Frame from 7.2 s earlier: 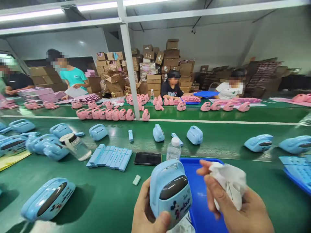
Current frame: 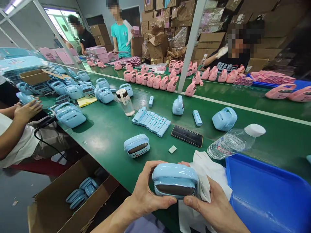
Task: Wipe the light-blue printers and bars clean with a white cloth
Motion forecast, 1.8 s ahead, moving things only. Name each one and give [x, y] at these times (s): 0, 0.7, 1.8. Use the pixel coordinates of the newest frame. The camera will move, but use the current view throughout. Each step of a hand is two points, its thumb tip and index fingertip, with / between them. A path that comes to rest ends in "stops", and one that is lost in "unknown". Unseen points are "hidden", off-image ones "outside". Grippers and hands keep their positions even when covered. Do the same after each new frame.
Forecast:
white cloth: [202, 181] [211, 174] [213, 173]
light-blue Mickey printer: [175, 181] [181, 180] [185, 176]
left hand: [174, 204]/[164, 166] [183, 206]/[173, 164] [185, 198]/[175, 160]
right hand: [183, 194]/[181, 166] [195, 190]/[187, 171] [197, 186]/[193, 160]

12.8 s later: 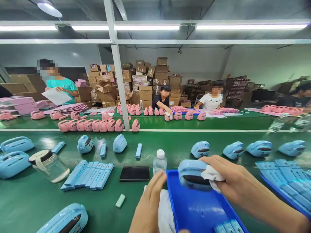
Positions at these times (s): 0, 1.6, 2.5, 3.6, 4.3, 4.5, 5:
white cloth: [212, 175] [130, 229] [156, 196] [185, 180] [194, 150] [212, 158] [172, 209]
light-blue Mickey printer: [195, 175] [141, 197] [134, 200] [138, 144] stops
light-blue Mickey printer: [200, 150] [200, 150] [200, 150] [200, 150] [187, 149] [199, 158] [146, 203]
left hand: [182, 226]/[164, 179] [145, 219]/[133, 193] [120, 215]/[124, 179] [143, 145]/[136, 139] [132, 135]/[126, 129] [145, 163]/[140, 150] [167, 220]/[152, 184]
right hand: [211, 175]/[195, 164] [148, 216]/[140, 207] [155, 212]/[153, 191] [186, 178]/[188, 182] [192, 145]/[191, 145] [207, 154]/[199, 151] [174, 210]/[166, 186]

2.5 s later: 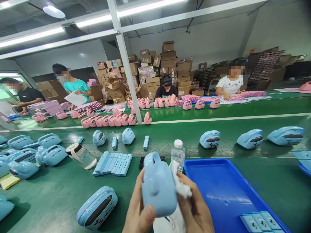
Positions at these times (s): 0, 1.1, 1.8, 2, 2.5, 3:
white cloth: [180, 183] [206, 169] [213, 140] [237, 147] [200, 195] [204, 192]
light-blue Mickey printer: [158, 186] [153, 136] stops
light-blue Mickey printer: [210, 139] [210, 139] [205, 139] [222, 149] [177, 186] [179, 190]
left hand: [149, 197]/[146, 167] [159, 136]/[151, 131] [147, 127]/[141, 121] [166, 153]/[159, 140] [196, 205]/[174, 172] [189, 209]/[168, 176]
right hand: [180, 197]/[176, 178] [208, 167]/[211, 171] [211, 134]/[209, 135] [231, 144]/[220, 141] [202, 196]/[192, 174] [193, 191]/[194, 170]

